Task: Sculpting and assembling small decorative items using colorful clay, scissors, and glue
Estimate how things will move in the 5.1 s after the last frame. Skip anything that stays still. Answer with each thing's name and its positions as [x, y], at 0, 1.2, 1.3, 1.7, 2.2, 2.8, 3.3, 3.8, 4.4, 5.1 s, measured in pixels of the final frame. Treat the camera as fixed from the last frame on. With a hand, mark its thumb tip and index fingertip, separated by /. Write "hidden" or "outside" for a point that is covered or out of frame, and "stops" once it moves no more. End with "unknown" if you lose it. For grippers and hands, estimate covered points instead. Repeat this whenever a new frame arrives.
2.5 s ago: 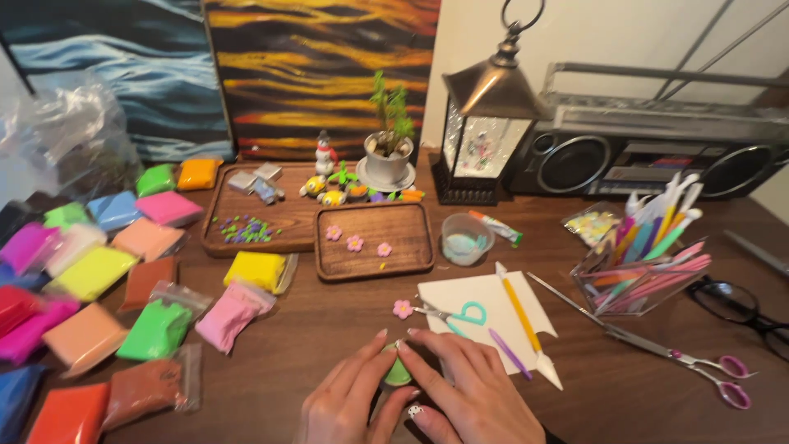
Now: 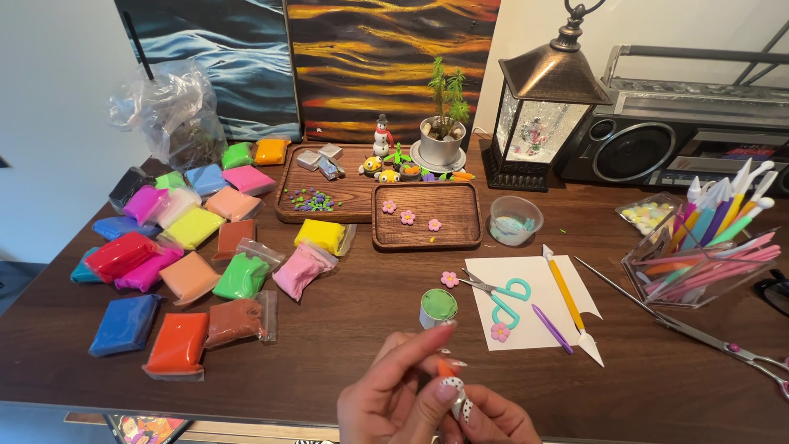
glue tube: [459, 397] [523, 289] [522, 266] [497, 260] [494, 271] [493, 273] stops
orange glue cap: [445, 369] [374, 303] stops
left hand: [457, 378]/[448, 328] [469, 319]/[433, 291] [463, 318]/[441, 295] [455, 319]/[442, 296] stops

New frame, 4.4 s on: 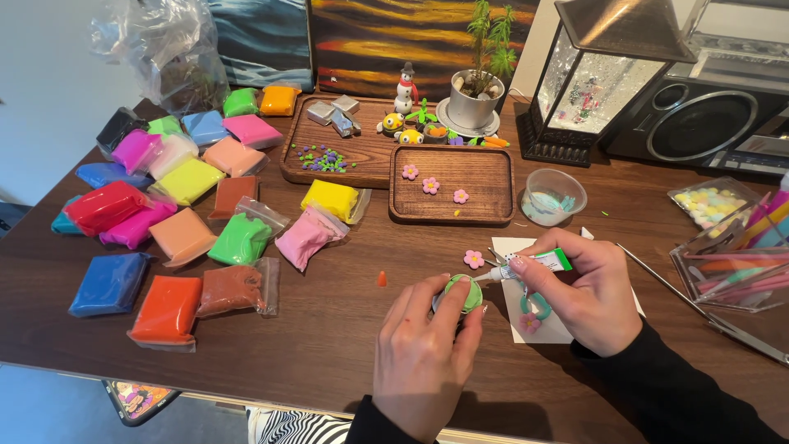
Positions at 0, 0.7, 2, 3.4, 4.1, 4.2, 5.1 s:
glue tube: [534, 265] [541, 264] [533, 267] [530, 267] [530, 260] [531, 260] [553, 266]
left hand: [480, 305]/[468, 281] [476, 306]/[468, 282] [472, 314]/[458, 271] [469, 312]/[473, 276] [501, 325]/[472, 260] [490, 317]/[467, 269] [476, 316]/[481, 286]
right hand: [513, 261]/[524, 275] [522, 259]/[534, 274] [520, 263]/[529, 275] [526, 260]/[538, 277] [540, 248]/[559, 267] [541, 248]/[560, 267] [533, 259]/[542, 267]

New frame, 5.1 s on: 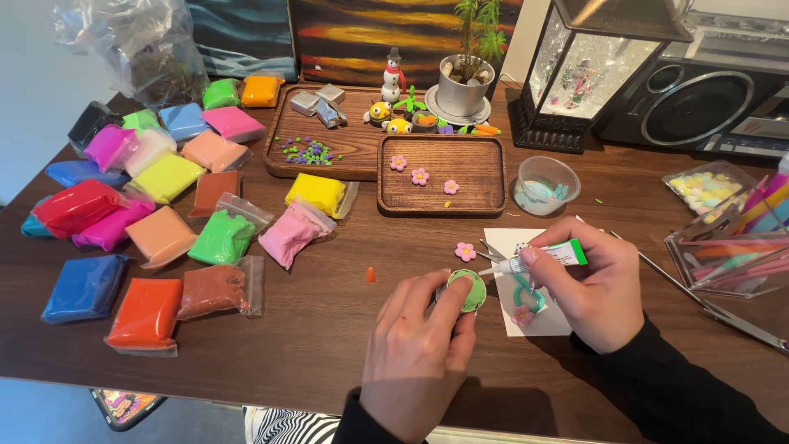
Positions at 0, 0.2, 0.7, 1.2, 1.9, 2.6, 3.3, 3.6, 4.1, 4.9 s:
glue tube: [544, 258] [542, 263] [539, 268] [539, 269] [542, 242] [550, 234] [575, 210] [602, 194] [606, 189] [536, 277]
orange glue cap: [370, 274] [370, 274] [370, 274] [370, 274] [370, 274] [370, 274] [370, 274] [370, 274] [370, 274] [405, 272]
left hand: [465, 312]/[470, 282] [464, 312]/[469, 282] [464, 312]/[469, 282] [464, 312]/[470, 282] [482, 310]/[454, 255] [400, 295]/[412, 284] [409, 358]/[398, 371] [401, 382]/[399, 400] [370, 367]/[369, 337] [400, 274]/[388, 240]
right hand: [523, 251]/[533, 260] [519, 255]/[529, 265] [518, 260]/[526, 272] [518, 261]/[528, 274] [540, 232]/[543, 246] [549, 224]/[551, 235] [588, 201]/[586, 211] [614, 186]/[613, 196] [616, 182]/[625, 200] [556, 280]/[550, 279]

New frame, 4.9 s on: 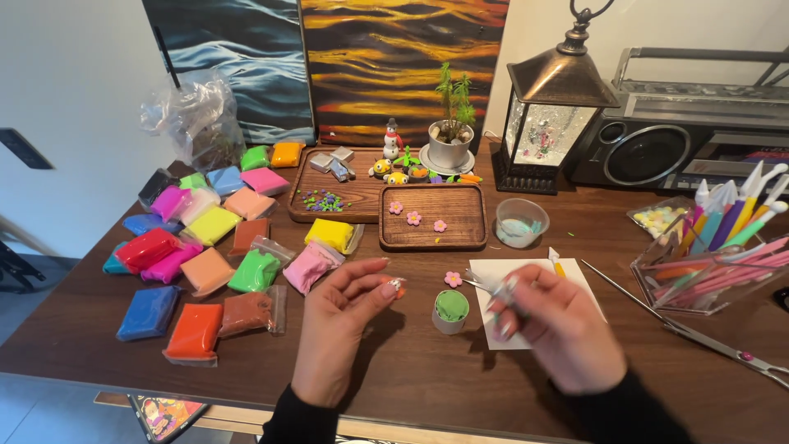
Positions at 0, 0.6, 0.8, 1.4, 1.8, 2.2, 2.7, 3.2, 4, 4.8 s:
small white pot topped with green clay: [450, 311] [450, 311] [450, 311] [450, 311] [450, 311] [451, 312] [407, 245] [379, 248] [369, 269] [379, 274]
glue tube: [501, 291] [505, 327] [502, 348] [516, 411] [700, 344] [711, 360] [699, 352] stops
orange glue cap: [399, 291] [478, 305] [491, 324] [545, 394] [678, 317] [661, 326] stops
left hand: [394, 291]/[386, 266] [490, 314]/[472, 260] [548, 328]/[516, 260] [604, 420]/[614, 301] [433, 349]/[423, 258] [445, 328]/[442, 253] [402, 260]/[388, 189] [374, 264]/[357, 197] [367, 283]/[348, 222] [378, 288]/[359, 226]
right hand: [516, 292]/[513, 293] [518, 335]/[515, 329] [519, 345]/[490, 315] [529, 399]/[508, 383] [707, 355]/[698, 357] [694, 341]/[706, 335] [526, 339]/[526, 283] [518, 335]/[516, 281] [608, 311]/[576, 270] [529, 307]/[546, 247]

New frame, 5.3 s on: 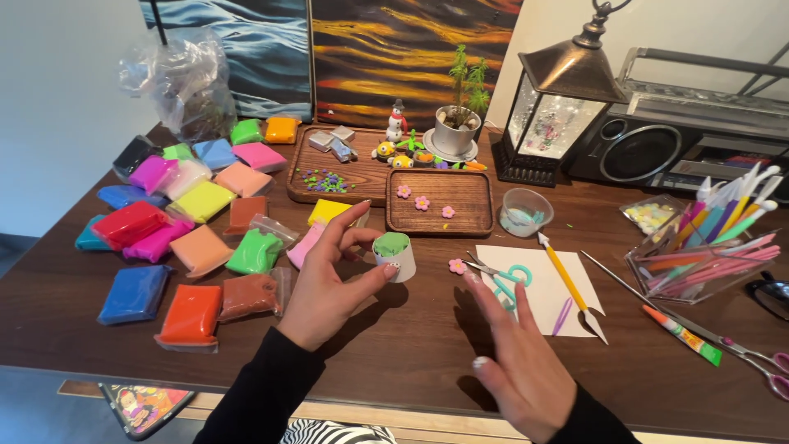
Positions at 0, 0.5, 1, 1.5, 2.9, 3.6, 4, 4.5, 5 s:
small white pot topped with green clay: [393, 255] [393, 252] [386, 250] [384, 251] [511, 251] [526, 264] [532, 268] stops
purple plastic tweezers: [561, 317] [561, 317] [561, 317] [561, 317] [531, 326] stops
left hand: [392, 270]/[369, 206] [393, 267]/[368, 202] [384, 263]/[359, 201] [381, 264]/[356, 204] [505, 264]/[494, 203] [523, 283]/[522, 230] [515, 285]/[516, 228] [504, 277]/[514, 227] [474, 237]/[474, 188]
right hand: [477, 362]/[473, 276] [545, 354]/[526, 278] [600, 287]/[500, 269] [613, 394]/[583, 358] [535, 315]/[530, 278] [546, 310]/[547, 277] [538, 259]/[515, 248] [539, 280]/[515, 255] [562, 271]/[527, 225]

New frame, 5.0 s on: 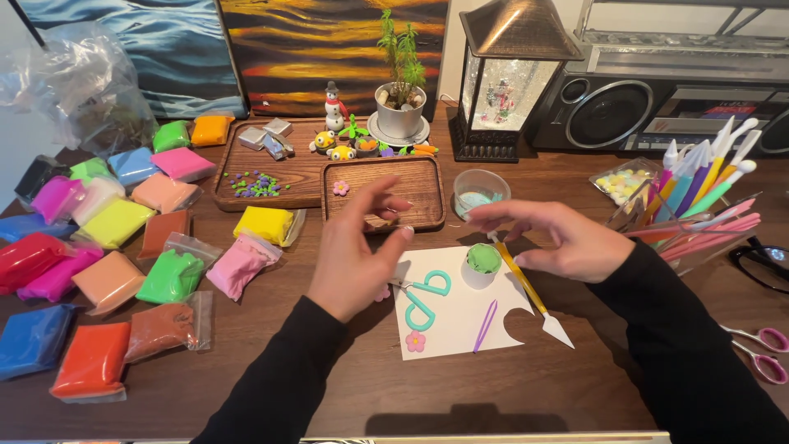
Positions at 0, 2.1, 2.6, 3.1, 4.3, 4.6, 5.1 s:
pink clay flower: [382, 292] [382, 292] [382, 292] [382, 292] [374, 312] [363, 315] [363, 315]
right hand: [515, 262]/[472, 215] [705, 430]/[663, 370] [478, 413]/[491, 373] [720, 398]/[735, 390] outside/[601, 379] [517, 421]/[512, 362] [413, 363]/[393, 310]

